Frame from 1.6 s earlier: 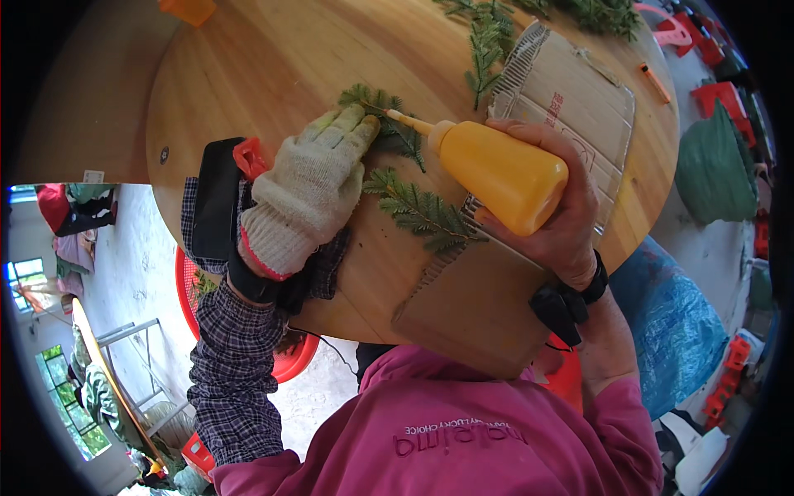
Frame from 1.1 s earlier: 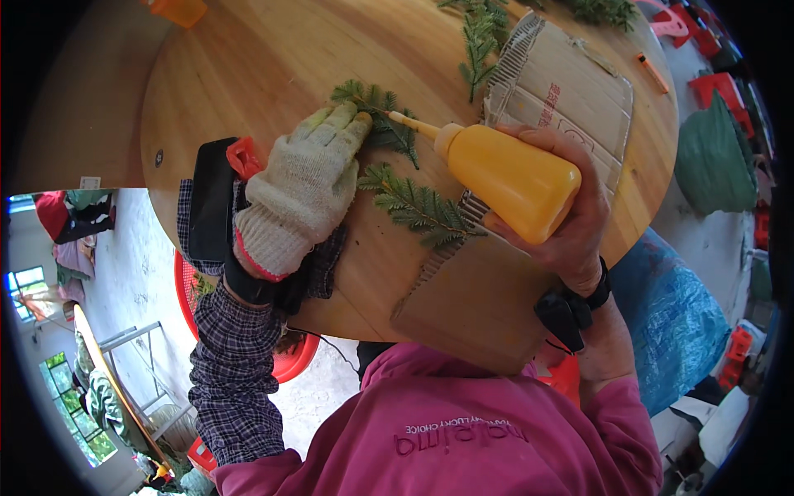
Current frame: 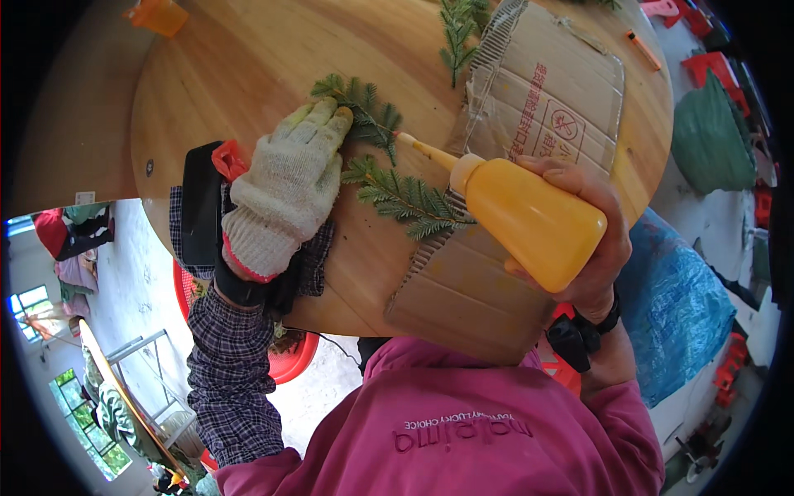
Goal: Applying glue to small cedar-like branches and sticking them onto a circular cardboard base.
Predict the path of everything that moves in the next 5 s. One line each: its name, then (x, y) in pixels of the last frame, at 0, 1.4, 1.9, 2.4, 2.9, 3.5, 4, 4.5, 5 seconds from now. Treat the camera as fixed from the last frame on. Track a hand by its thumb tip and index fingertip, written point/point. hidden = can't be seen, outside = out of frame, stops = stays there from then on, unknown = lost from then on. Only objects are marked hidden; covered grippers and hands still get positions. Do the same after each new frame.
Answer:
yellow glue squeeze bottle: (528, 219) (529, 269) (562, 102) (533, 108) (524, 91) (514, 105) (516, 120) (534, 145) (548, 183)
green fir sprig: (457, 40) (457, 40) (457, 40) (405, 54) (429, 69) stops
left hand: (329, 156)/(343, 114) (329, 155)/(341, 117) (373, 76)/(390, 37) (380, 96)/(392, 67) (402, 66)/(397, 33) (405, 75)/(393, 44) (408, 74)/(394, 48) (405, 75)/(391, 49) (399, 75)/(388, 51)
right hand: (494, 267)/(548, 170) (516, 286)/(561, 225) (536, 129)/(586, 64) (503, 153)/(551, 65) (502, 128)/(541, 46) (487, 143)/(530, 57) (492, 153)/(533, 73) (512, 170)/(553, 101) (524, 207)/(567, 141)

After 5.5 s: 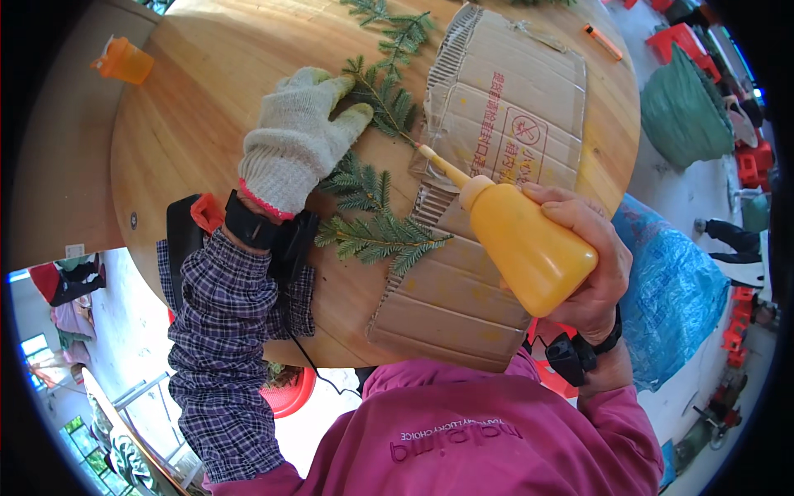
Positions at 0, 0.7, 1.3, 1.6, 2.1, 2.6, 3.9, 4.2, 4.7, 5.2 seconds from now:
yellow glue squeeze bottle: (528, 246) (559, 54) (531, 73) (572, 98) (479, 86) (455, 84) (484, 85) (497, 93) (528, 101) (558, 128)
green fir sprig: (382, 99) (375, 133) (315, 165) stops
broad green fir sprig: (406, 38) (406, 38) (400, 79) (364, 78) stops
left hand: (361, 107)/(344, 83) (386, 130)/(391, 100) (358, 87)/(357, 55) (314, 77)/(313, 49) (326, 118)/(329, 91) (329, 124)/(333, 97) stops
right hand: (509, 269)/(546, 204) (533, 81)/(577, 28) (517, 104)/(538, 31) (540, 144)/(580, 53) (464, 129)/(489, 41) (447, 123)/(454, 40) (476, 123)/(485, 42) (491, 132)/(501, 48) (513, 140)/(535, 59) (540, 165)/(567, 85)

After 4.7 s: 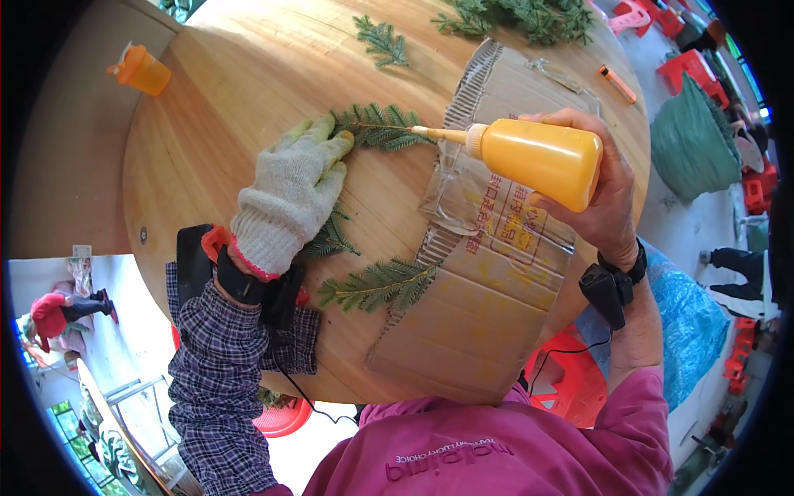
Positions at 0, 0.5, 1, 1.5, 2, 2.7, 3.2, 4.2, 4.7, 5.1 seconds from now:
yellow glue squeeze bottle: (538, 160) (568, 188) (604, 121) (453, 38) (456, 49) (394, 67) (411, 73) (484, 93) (511, 108) (538, 123)
short green fir sprig: (382, 42) (382, 42) (382, 42) (354, 91) (346, 94) stops
left hand: (336, 166)/(344, 136) (335, 166)/(345, 138) (324, 161)/(331, 131) (329, 118)/(331, 79) (320, 134)/(317, 99) (327, 144)/(326, 107) (327, 144)/(324, 108) (324, 145)/(323, 109) stops
right hand: (521, 198)/(549, 115) (545, 223)/(579, 144) (571, 166)/(600, 93) (441, 78)/(455, 22) (453, 99)/(477, 22) (413, 114)/(426, 39) (431, 116)/(436, 45) (481, 138)/(497, 62) (503, 151)/(524, 79) (524, 162)/(547, 94)

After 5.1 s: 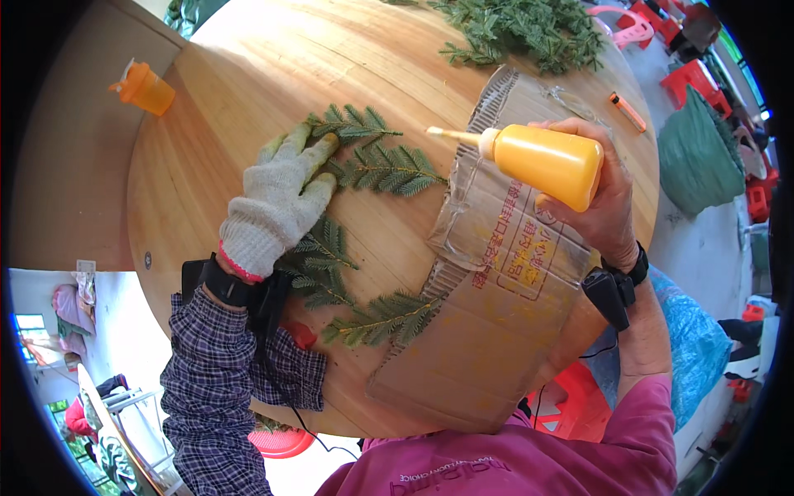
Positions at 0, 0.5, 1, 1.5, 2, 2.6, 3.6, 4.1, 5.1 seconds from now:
yellow glue squeeze bottle: (546, 162) (543, 142) (564, 20) (463, 46) hidden hidden (428, 130) stops
small green fir sprig: (320, 284) (320, 284) (320, 284) (320, 284) (320, 284) (302, 283) hidden hidden hidden
green fir sprig: (324, 243) (324, 243) (324, 243) (324, 243) (296, 245) (296, 349) hidden hidden hidden
left hand: (326, 175)/(326, 137) (263, 148)/(268, 110) (134, 314)/(116, 267) (217, 389)/(209, 355) (253, 402)/(245, 364) (267, 403)/(257, 373) (207, 447)/(202, 433) (198, 413)/(192, 400) outside
right hand: (530, 197)/(555, 126) (565, 166)/(558, 109) (540, 65)/(528, 35) (449, 69)/(459, 31) (310, 218)/(314, 120) (341, 261)/(298, 227) (220, 407)/(192, 391) (275, 379)/(242, 375) (297, 495)/(268, 475)

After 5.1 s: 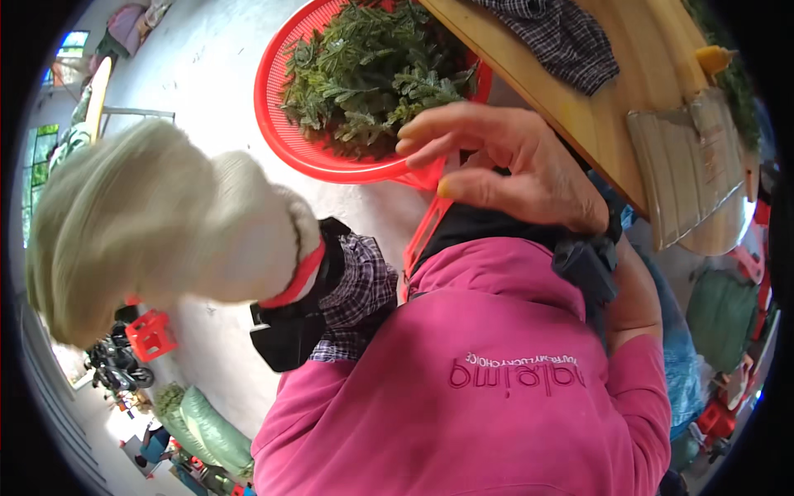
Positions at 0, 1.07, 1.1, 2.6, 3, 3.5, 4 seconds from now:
left hand: (61, 208)/(58, 231) (626, 140)/(712, 200) (613, 129)/(707, 187) (586, 32)/(579, 4) outside/(625, 11) (622, 16)/(619, 7) (599, 12)/(624, 22)
right hand: (439, 183)/(405, 128) (417, 203)/(408, 186) (418, 200)/(409, 179) (481, 189)/(500, 160) (529, 176)/(553, 164) (572, 137)/(597, 132) (572, 186)/(604, 165)

